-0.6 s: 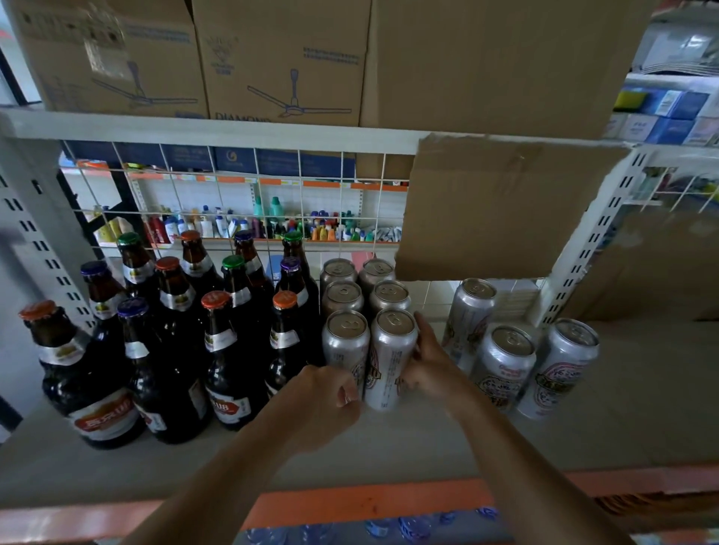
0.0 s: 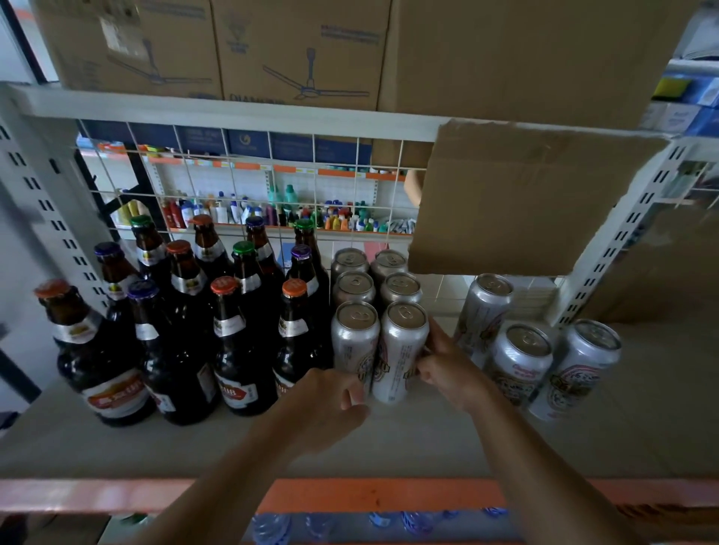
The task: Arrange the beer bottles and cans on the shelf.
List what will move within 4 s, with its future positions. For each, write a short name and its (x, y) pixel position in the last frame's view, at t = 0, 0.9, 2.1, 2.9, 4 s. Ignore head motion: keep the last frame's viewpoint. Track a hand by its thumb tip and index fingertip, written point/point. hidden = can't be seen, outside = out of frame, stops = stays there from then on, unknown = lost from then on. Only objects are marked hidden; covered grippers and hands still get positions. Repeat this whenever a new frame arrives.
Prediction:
silver beer can: (481, 317) (481, 317) (451, 303) (427, 290) (438, 275)
silver beer can with oval logo: (515, 366) (515, 366) (515, 366) (515, 366) (523, 386)
left hand: (367, 402)/(365, 399) (396, 405)/(392, 398) (397, 387)/(396, 383) (370, 385)/(367, 386) (431, 411)/(428, 410)
right hand: (412, 369)/(399, 313) (442, 330)/(436, 298) (440, 284)/(447, 251) (416, 274)/(416, 255) (486, 368)/(503, 331)

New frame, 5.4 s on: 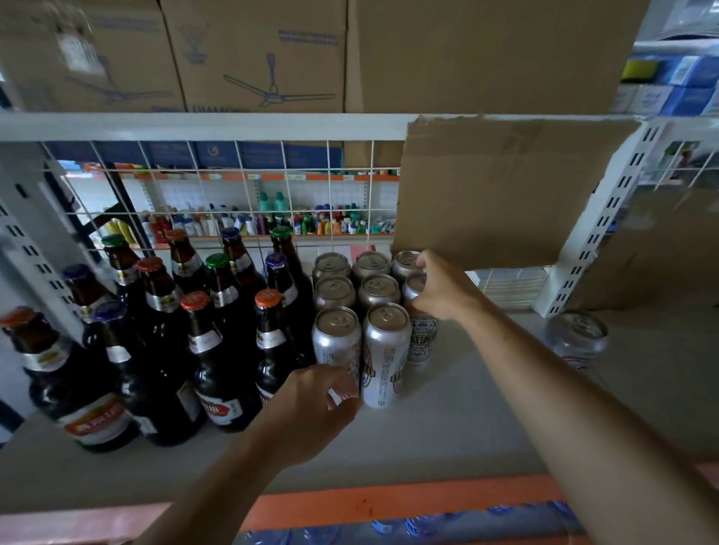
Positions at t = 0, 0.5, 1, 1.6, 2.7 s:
silver beer can with oval logo: (574, 346) (574, 346) (575, 388) (559, 391) (387, 391)
left hand: (360, 392)/(364, 391) (404, 376)/(407, 380) (427, 327)/(431, 337) (409, 349)/(410, 357) (253, 412)/(260, 422)
right hand: (412, 302)/(415, 269) (424, 317)/(449, 267) (539, 353)/(551, 320) (522, 365)/(532, 322) (412, 352)/(430, 290)

